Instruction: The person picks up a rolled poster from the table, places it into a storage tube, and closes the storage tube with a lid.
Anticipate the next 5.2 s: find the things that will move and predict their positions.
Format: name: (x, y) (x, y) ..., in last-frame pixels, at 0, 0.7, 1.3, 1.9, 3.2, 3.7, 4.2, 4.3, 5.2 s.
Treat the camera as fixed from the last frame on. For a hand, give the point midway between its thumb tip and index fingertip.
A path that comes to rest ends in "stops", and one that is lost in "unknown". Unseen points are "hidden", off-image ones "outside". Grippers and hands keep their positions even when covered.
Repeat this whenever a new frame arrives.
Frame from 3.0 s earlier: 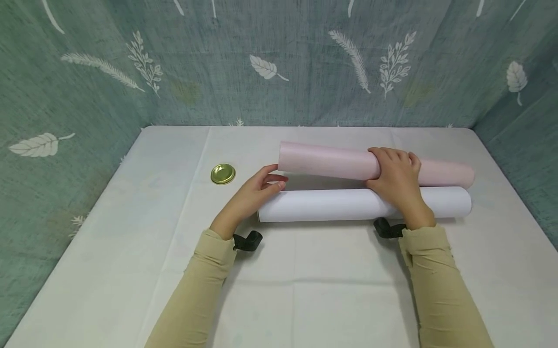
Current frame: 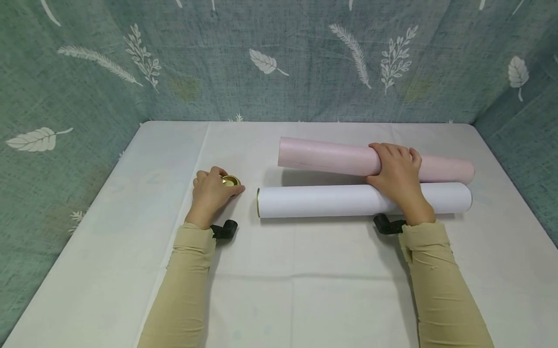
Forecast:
left hand: (224, 181) (216, 175) (231, 187) (228, 186) (219, 176) (221, 174) (229, 177) (230, 178) (236, 182)

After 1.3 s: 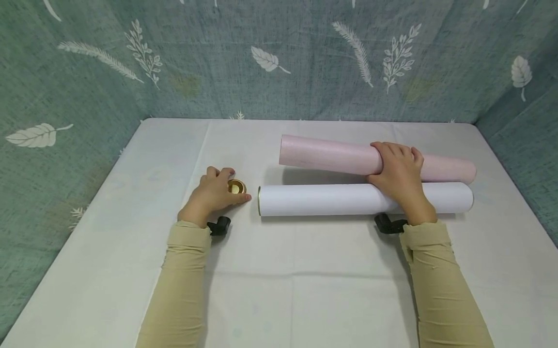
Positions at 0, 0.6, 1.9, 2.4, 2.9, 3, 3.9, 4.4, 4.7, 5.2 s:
gold metal lid: (235, 189) (235, 186) (229, 180) (229, 179) (234, 180) (235, 180) (241, 178) (241, 175) stops
left hand: (232, 185) (229, 184) (220, 173) (222, 172) (230, 175) (231, 176) (238, 180) stops

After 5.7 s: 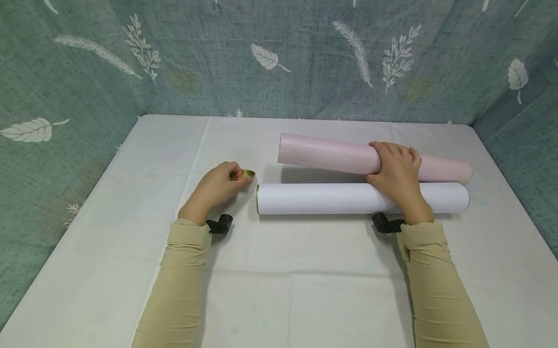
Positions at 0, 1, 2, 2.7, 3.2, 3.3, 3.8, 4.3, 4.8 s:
gold metal lid: (243, 174) (245, 161) (257, 159) (252, 160) (254, 158) (258, 156) (265, 154) stops
left hand: (235, 180) (234, 164) (239, 160) (241, 161) (245, 160) (247, 160) (254, 162) stops

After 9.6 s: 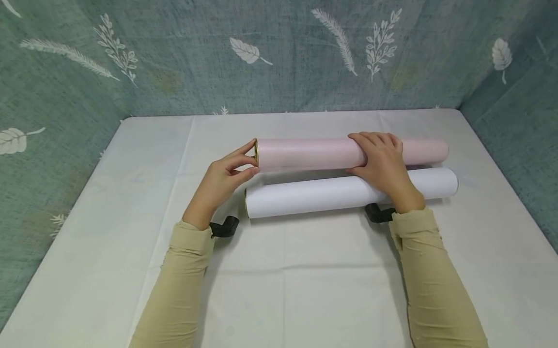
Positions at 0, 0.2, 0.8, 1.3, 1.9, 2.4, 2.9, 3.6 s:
pink storage tube: (351, 154) (352, 154) (352, 153) (354, 153) (349, 154) (343, 154) (328, 151) (328, 151)
gold metal lid: (256, 155) (257, 154) (257, 152) (259, 149) (255, 153) (249, 155) (234, 154) (234, 153)
left hand: (249, 170) (251, 170) (250, 167) (246, 165) (249, 167) (245, 168) (229, 164) (227, 159)

